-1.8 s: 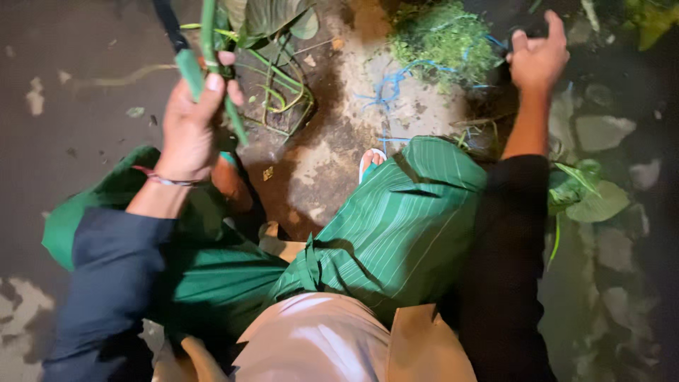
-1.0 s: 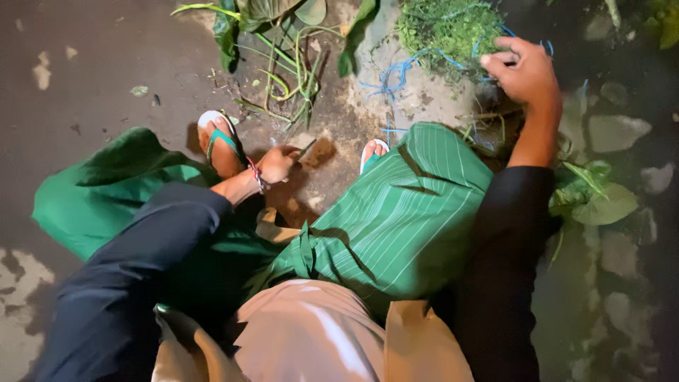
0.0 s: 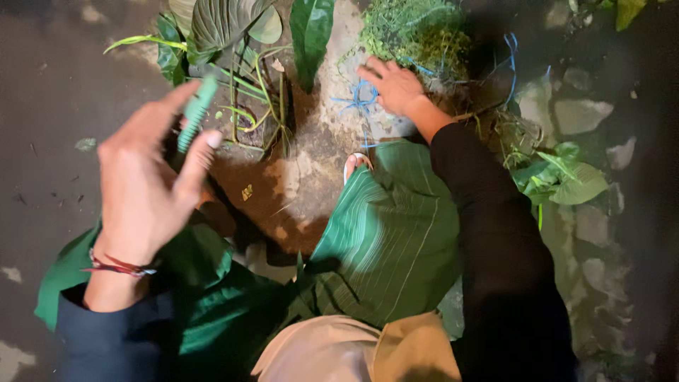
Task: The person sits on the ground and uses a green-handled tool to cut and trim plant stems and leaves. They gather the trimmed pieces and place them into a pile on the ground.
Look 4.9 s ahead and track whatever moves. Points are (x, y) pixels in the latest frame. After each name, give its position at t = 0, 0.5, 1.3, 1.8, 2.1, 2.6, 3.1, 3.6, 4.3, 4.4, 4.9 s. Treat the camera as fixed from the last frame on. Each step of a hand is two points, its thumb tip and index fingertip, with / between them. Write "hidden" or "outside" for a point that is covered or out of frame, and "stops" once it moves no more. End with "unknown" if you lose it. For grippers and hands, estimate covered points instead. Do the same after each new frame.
green-handled utility knife: (197, 108) (249, 108) (302, 147) (303, 146) (289, 143) (291, 114) (227, 45) (222, 70) (267, 115) (275, 121) (310, 150)
bushy small-leaved plant with blue string: (416, 37) (428, 51) (420, 22) stops
long-stemmed cutting with a glossy bright leaf: hidden hidden (505, 191) (510, 188) (526, 192) (627, 208) (291, 141) (288, 100) (326, 72) (336, 68) (387, 60)
forked green leafy cutting: hidden hidden hidden hidden hidden hidden hidden (247, 101) (266, 52) (273, 60) (298, 74)
left hand: (214, 135)/(192, 92) (256, 138)/(247, 90) (293, 171)/(298, 142) (295, 170)/(298, 140) (281, 167)/(282, 136) (293, 141)/(292, 126) (251, 61)/(253, 73) (258, 104)/(240, 90) (290, 139)/(273, 126) (297, 144)/(281, 132) (321, 165)/(314, 151)
right hand: (376, 102)/(355, 66) (466, 20)/(473, 30) (439, 178)/(451, 183) (488, 161)/(484, 158) (531, 152)/(528, 151) (664, 147)/(642, 146) (348, 128)/(345, 110) (319, 145)/(314, 130) (317, 130)/(308, 123) (317, 124)/(309, 124) (322, 105)/(321, 122)

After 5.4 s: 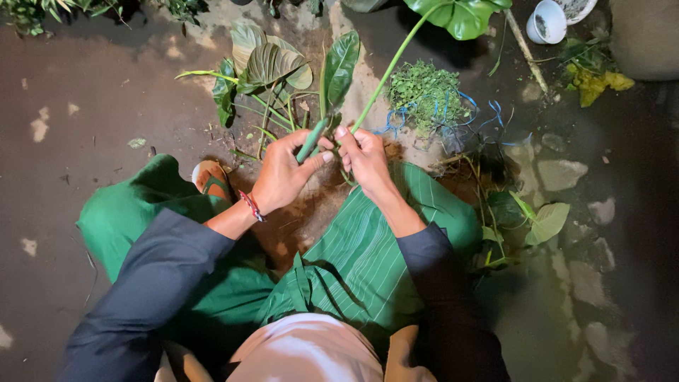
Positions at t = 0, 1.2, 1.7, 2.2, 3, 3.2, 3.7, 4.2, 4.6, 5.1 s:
green-handled utility knife: (313, 138) (13, 81) (84, 75) (145, 69) (287, 120) (274, 109) (201, 79) (213, 84) (261, 111) (278, 132)
long-stemmed cutting with a glossy bright leaf: (387, 72) (382, 87) (276, 86) (270, 72) stops
forked green leafy cutting: (323, 101) (171, 94) (195, 96) (217, 97) (288, 168) (289, 168) (315, 73) (343, 122) stops
left hand: (329, 157)/(326, 147) (14, 39)/(33, 87) unknown
right hand: (341, 129)/(336, 144) (354, 125)/(358, 136) (278, 130)/(291, 137) (304, 148)/(308, 145) (314, 165)/(310, 154) (309, 169)/(308, 161) (329, 99)/(328, 91) (295, 230)/(293, 206) (310, 189)/(308, 157) (418, 200)/(417, 196)

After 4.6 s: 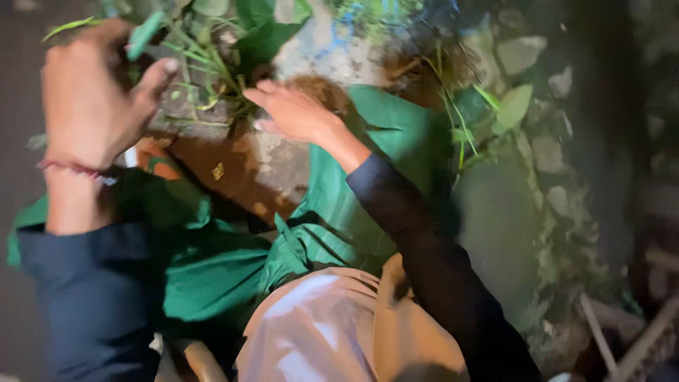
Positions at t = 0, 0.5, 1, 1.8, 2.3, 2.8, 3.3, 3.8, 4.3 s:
green-handled utility knife: (146, 33) (184, 61) (213, 69) (243, 59) (245, 49) outside outside (160, 3) (157, 9)
thick leafy vine cutting with roots: (469, 115) (469, 115) (469, 115) (513, 73) (581, 52) outside (230, 7) (236, 32) outside
left hand: (171, 68)/(138, 48) (204, 94)/(169, 86) (221, 90)/(195, 75) (243, 83)/(224, 66) (251, 73)/(231, 58) (239, 29)/(262, 47) (180, 18)/(207, 46) (196, 45)/(204, 24) (218, 61)/(200, 13)
right hand: (256, 127)/(240, 88) (379, 107)/(377, 103) (421, 47)/(442, 31) (455, 35)/(459, 29) outside (442, 2)/outside (263, 106)/(259, 89) (261, 158)/(255, 124) (296, 59)/(286, 45)

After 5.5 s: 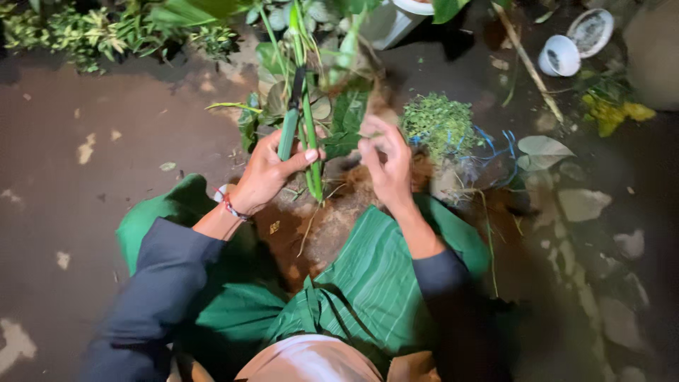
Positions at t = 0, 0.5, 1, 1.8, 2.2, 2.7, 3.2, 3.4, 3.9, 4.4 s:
green-handled utility knife: (290, 127) (322, 163) (295, 138) (224, 93) (230, 97) (263, 106) (292, 122) (268, 110) (218, 84) (261, 112)
thick leafy vine cutting with roots: (306, 106) (359, 128) (335, 112) (253, 96) (259, 98) (289, 95) (323, 94) (296, 89) (249, 71) (279, 72)
small cutting with pale heart-shaped leaves: (350, 48) (425, 104) (423, 85) (518, 157) (377, 129) (368, 126) (342, 139) (349, 107) (400, 107) (430, 106)
left hand: (316, 155)/(320, 135) (337, 186)/(345, 174) (317, 156)/(322, 149) (259, 111)/(261, 86) (263, 114)/(270, 91) (300, 125)/(299, 109) (318, 144)/(310, 118) (302, 130)/(298, 111) (250, 103)/(263, 85) (277, 117)/(275, 95)
right hand: (357, 145)/(362, 119) (390, 119)/(386, 98) (401, 129)/(389, 121) (426, 137)/(430, 111) (372, 150)/(376, 131) (306, 177)/(309, 166) (308, 178)/(313, 169) (327, 163)/(330, 143) (385, 139)/(391, 118) (416, 126)/(424, 106)

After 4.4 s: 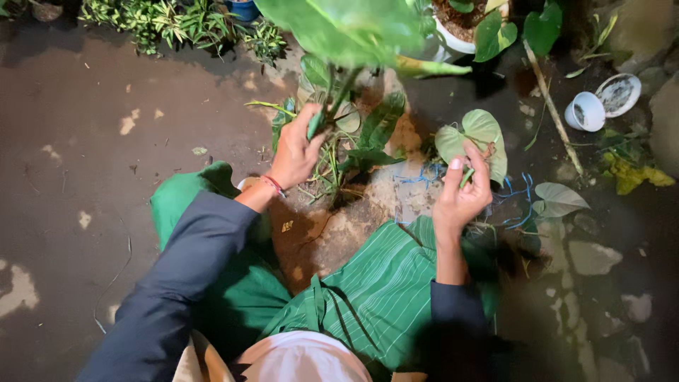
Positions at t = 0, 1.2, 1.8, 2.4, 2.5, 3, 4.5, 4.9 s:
green-handled utility knife: (316, 122) (323, 154) (348, 151) (332, 140) (332, 140) (316, 127) (310, 137) (332, 138)
thick leafy vine cutting with roots: (342, 90) (333, 139) (344, 171) stops
small cutting with pale heart-shaped leaves: (472, 143) (465, 152) (420, 141) (325, 122) (318, 117) (369, 126) (340, 134) (340, 134)
left hand: (329, 129)/(331, 109) (346, 153)/(341, 143) (361, 160)/(365, 163) (349, 157)/(354, 154) (348, 156)/(353, 152) (334, 143)/(335, 142) (328, 144)/(325, 148) (317, 143)/(310, 155)
right hand: (456, 160)/(467, 143) (468, 184)/(479, 169) (430, 194)/(419, 179) (364, 200)/(369, 188) (364, 198)/(371, 187) (377, 181)/(374, 171) (400, 221)/(406, 206) (460, 245)/(467, 244)

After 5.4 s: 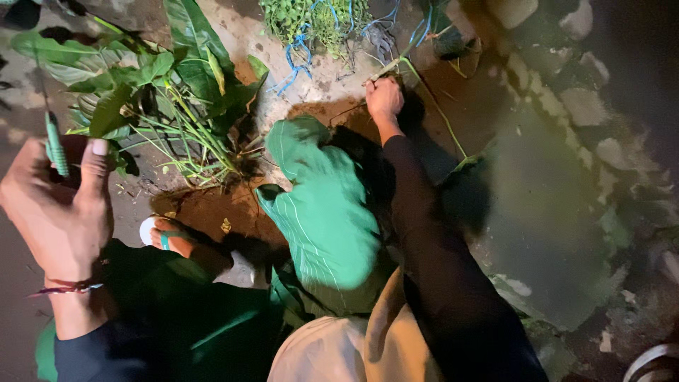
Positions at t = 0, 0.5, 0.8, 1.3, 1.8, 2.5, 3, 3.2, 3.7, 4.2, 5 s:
green-handled utility knife: (54, 140) (70, 136) (82, 138) (55, 172) (26, 154) (53, 161) (18, 166) (12, 170) (78, 171) outside outside
cutting with a large arrow-shaped leaf: (430, 98) (430, 97) (437, 118) (578, 62) outside outside (155, 34) (172, 13) (90, 135) outside (57, 167)
left hand: (98, 142)/(88, 160) (111, 136)/(97, 148) (120, 146)/(97, 171) (106, 168)/(102, 176) (80, 157)/(93, 148) (122, 173)/(128, 175) (101, 170)/(64, 151) (91, 172)/(46, 152) (132, 179)/(95, 152) (21, 177)/outside outside
right hand: (364, 76)/(374, 75) (367, 78)/(373, 77) (377, 92)/(376, 87) (427, 78)/(433, 53) (192, 175)/(161, 146) (182, 128)/(163, 93) (209, 76)/(198, 62) (203, 96)/(196, 86) (177, 115)/(180, 102) (178, 151)/(174, 139) (185, 163)/(182, 157)

